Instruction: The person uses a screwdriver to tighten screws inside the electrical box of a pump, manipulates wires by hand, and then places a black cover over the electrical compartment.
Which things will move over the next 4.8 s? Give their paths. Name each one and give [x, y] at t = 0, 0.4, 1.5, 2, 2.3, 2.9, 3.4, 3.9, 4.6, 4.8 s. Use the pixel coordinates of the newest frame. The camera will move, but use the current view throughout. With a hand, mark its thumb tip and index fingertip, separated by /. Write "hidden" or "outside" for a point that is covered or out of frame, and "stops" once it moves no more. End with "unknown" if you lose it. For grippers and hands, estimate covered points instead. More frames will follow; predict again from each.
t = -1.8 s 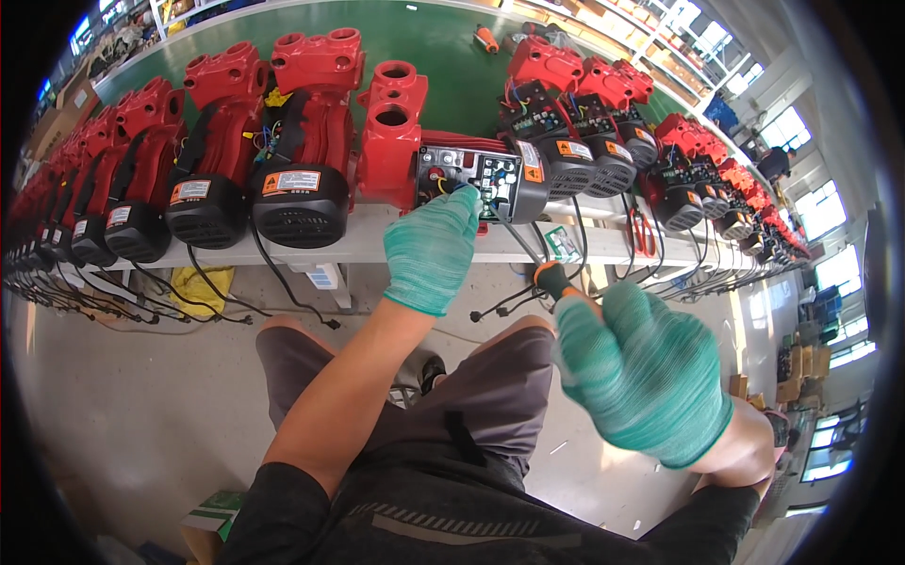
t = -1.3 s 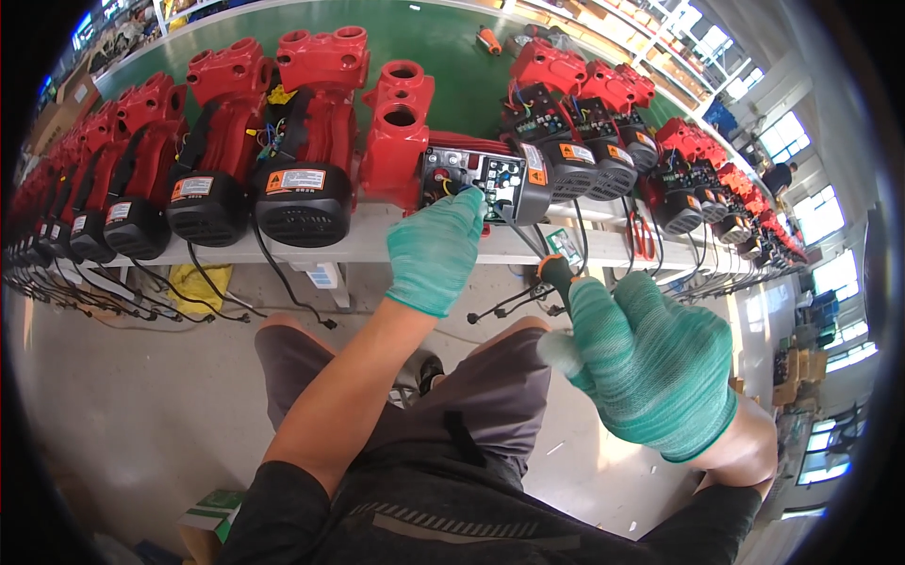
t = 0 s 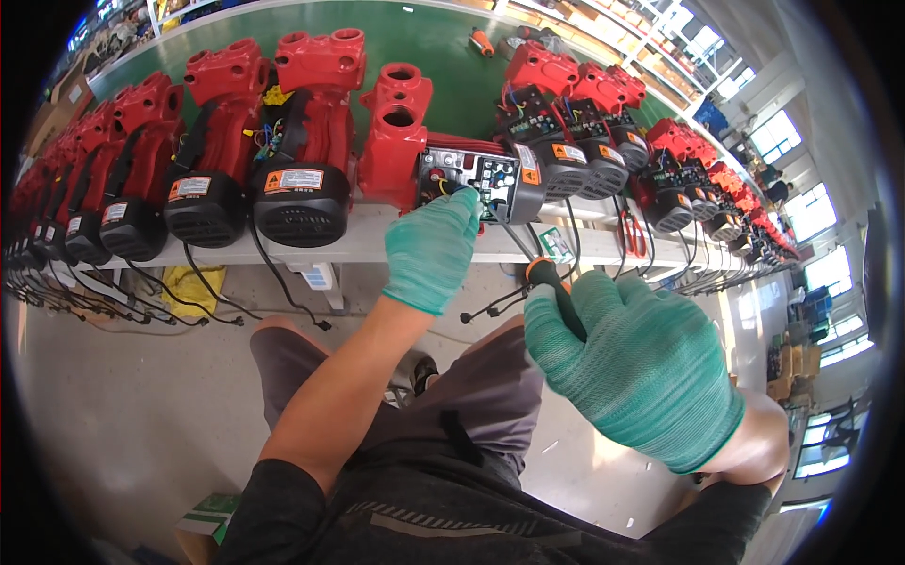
orange and black screwdriver: [542, 271] [549, 271] [550, 270] [547, 267] [539, 268] [552, 303] [542, 314] [530, 344] [451, 215] [476, 228]
bunch of thin colored pump wires: [445, 186] [445, 185] hidden [447, 186] [444, 187] [437, 188] [446, 192] [446, 192] [424, 198] [442, 195]
right hand: [575, 335]/[551, 291] [566, 328]/[568, 279] [564, 320]/[556, 296] [575, 338]/[553, 347] [560, 337]/[534, 335] [531, 364]/[523, 350] [520, 374]/[513, 364] [524, 383]/[547, 337] [433, 217]/[446, 207] [457, 229]/[459, 224]

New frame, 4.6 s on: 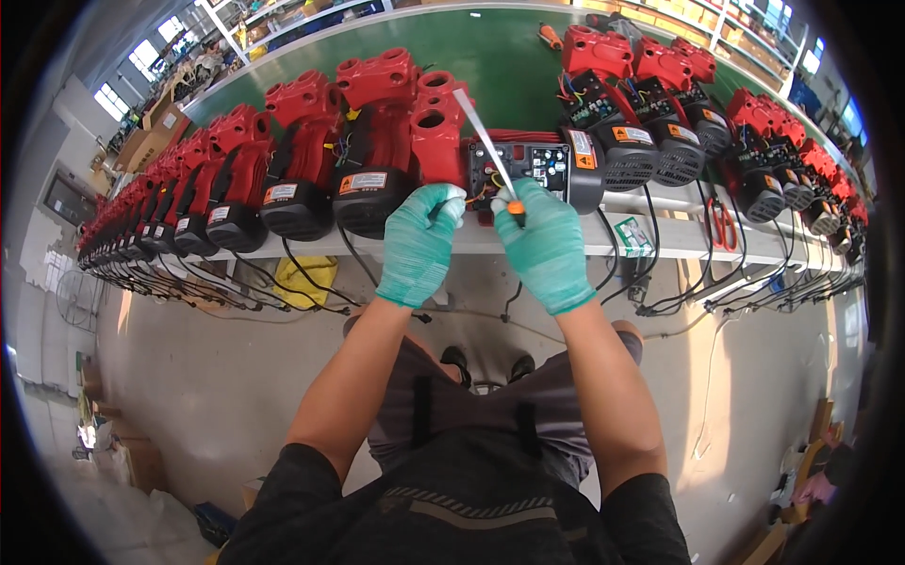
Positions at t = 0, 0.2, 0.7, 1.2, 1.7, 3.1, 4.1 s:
orange and black screwdriver: [515, 206] [541, 219] [547, 231] [563, 241] [548, 228] [613, 334] [627, 272]
bunch of thin colored pump wires: [482, 191] [498, 186] [498, 186] [504, 186] [503, 183] [504, 175] [499, 174]
left hand: [460, 203]/[462, 194] [446, 202]/[448, 191] [504, 231]/[512, 205] [512, 223]/[514, 210] [510, 207]/[508, 193] [521, 206]/[513, 202] [524, 210]/[518, 206]
right hand: [497, 208]/[509, 199] [522, 219]/[525, 215] [517, 225]/[513, 226] [539, 228]/[542, 208] [526, 221]/[532, 212] [617, 365]/[629, 333] [652, 312]/[701, 306]

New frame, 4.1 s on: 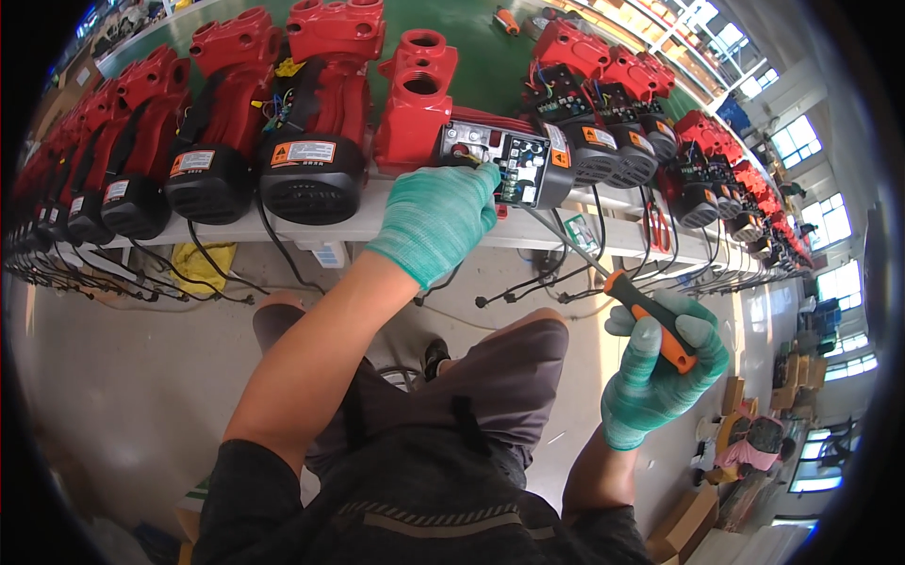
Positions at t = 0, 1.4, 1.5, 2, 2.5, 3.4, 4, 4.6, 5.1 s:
orange and black screwdriver: [615, 282] [592, 287] [576, 287] [571, 280] [577, 282] [574, 287] [575, 281] stops
right hand: [640, 322]/[686, 320] [598, 333]/[639, 331] [571, 344]/[596, 337] [589, 341]/[592, 330] [594, 346]/[597, 320] [590, 355]/[594, 329] [585, 353]/[602, 316] [603, 346]/[599, 329] [598, 349]/[606, 316]

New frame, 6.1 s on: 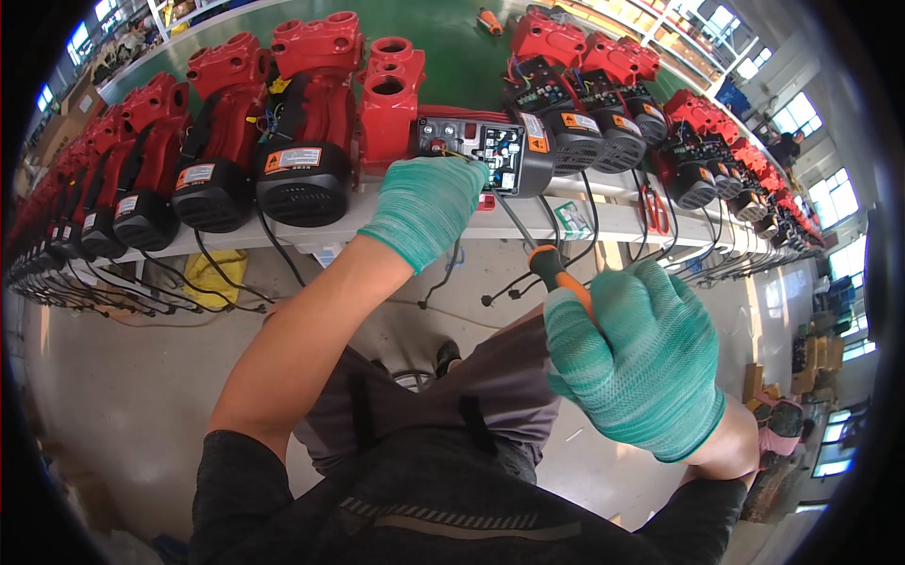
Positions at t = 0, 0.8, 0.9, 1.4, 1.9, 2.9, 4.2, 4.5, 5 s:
orange and black screwdriver: [544, 260] [550, 250] [552, 250] [536, 251] [541, 249] [533, 261] [512, 255] [503, 249] [524, 255]
bunch of thin colored pump wires: [452, 154] [459, 157] [459, 158] [457, 158] [457, 158] [454, 158] [437, 161] stops
right hand: [573, 334]/[564, 311] [590, 318]/[586, 296] [590, 311]/[588, 282] [553, 331]/[553, 284] [574, 322]/[566, 291] [580, 332]/[563, 298] [480, 339]/[483, 315] [481, 356]/[500, 336] [491, 311]/[493, 286]

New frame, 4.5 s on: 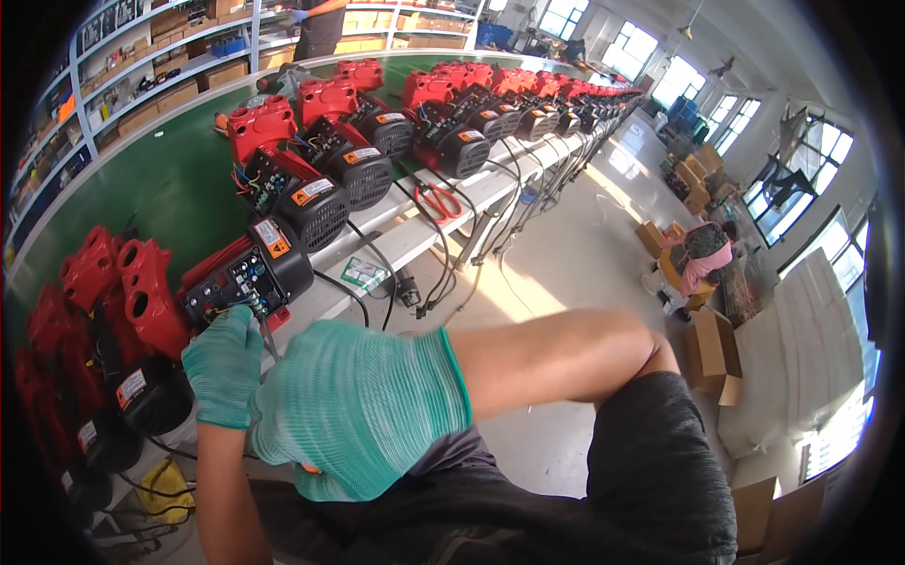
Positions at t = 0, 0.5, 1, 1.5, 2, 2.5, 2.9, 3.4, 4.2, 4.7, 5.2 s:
orange and black screwdriver: [283, 379] [286, 385] [285, 374] [286, 390] [396, 414] [409, 416] [404, 424] [403, 426] [325, 320] [311, 314] [310, 312]
left hand: [251, 326]/[244, 327] [252, 325]/[245, 321] [247, 323]/[242, 325] [260, 321]/[256, 320] [257, 322]/[248, 318] [222, 365]/[199, 348] [223, 350]/[213, 340] [250, 328]/[228, 318] [243, 334]/[246, 310] [248, 331]/[248, 313] [247, 328]/[242, 308]
right hand: [325, 466]/[330, 441] [294, 441]/[279, 426] [280, 476]/[258, 474] [310, 473]/[268, 473] [395, 449]/[370, 459] [381, 431]/[367, 424] [376, 433]/[360, 424] [377, 434]/[362, 425] [306, 322]/[290, 304] [272, 313]/[266, 298] [268, 307]/[267, 300]

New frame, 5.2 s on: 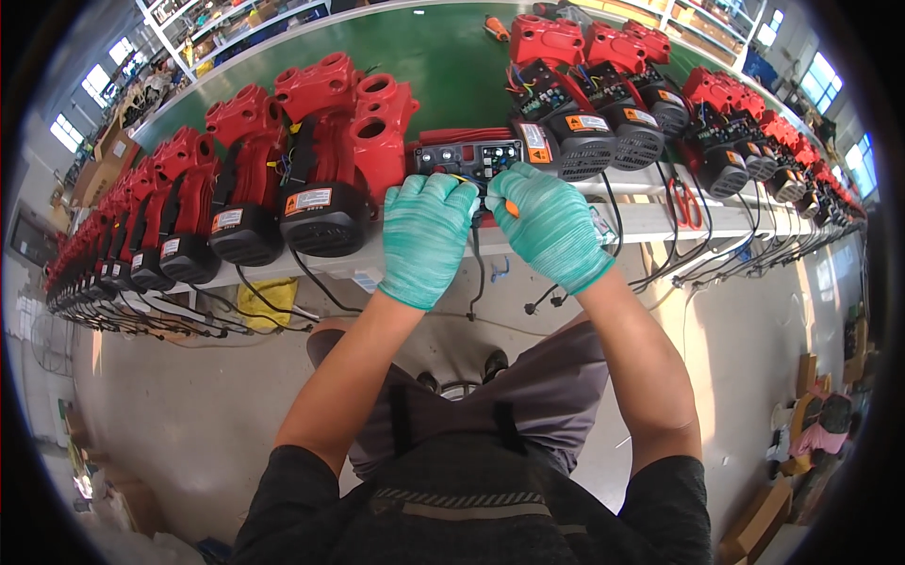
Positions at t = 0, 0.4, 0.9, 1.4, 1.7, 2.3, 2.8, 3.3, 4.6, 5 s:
orange and black screwdriver: [537, 230] [544, 232] [629, 233] [530, 242] [541, 294] [703, 205] [651, 199] hidden [651, 189] [651, 189]
bunch of thin colored pump wires: [467, 181] [472, 182] [461, 181] [459, 183] [459, 186] [451, 193] [462, 199] hidden [454, 184] [454, 184]
black cylindrical capacitor with leads: hidden hidden hidden hidden hidden hidden hidden hidden [552, 260] [510, 315]
left hand: [465, 210]/[471, 189] [462, 212]/[477, 189] [458, 213]/[474, 192] [456, 218]/[468, 195] [453, 217]/[460, 199] [450, 224]/[457, 207] [469, 242]/[475, 216] [504, 270]/[517, 236] [455, 244]/[454, 216] [470, 267]/[501, 264]
right hand: [499, 202]/[501, 196] [511, 213]/[510, 189] [603, 230]/[603, 203] [490, 217]/[500, 208] [494, 212]/[499, 215] [695, 210]/[710, 202] [662, 207]/[658, 190] [402, 69]/[382, 70] [550, 288]/[555, 225] [506, 344]/[496, 305]

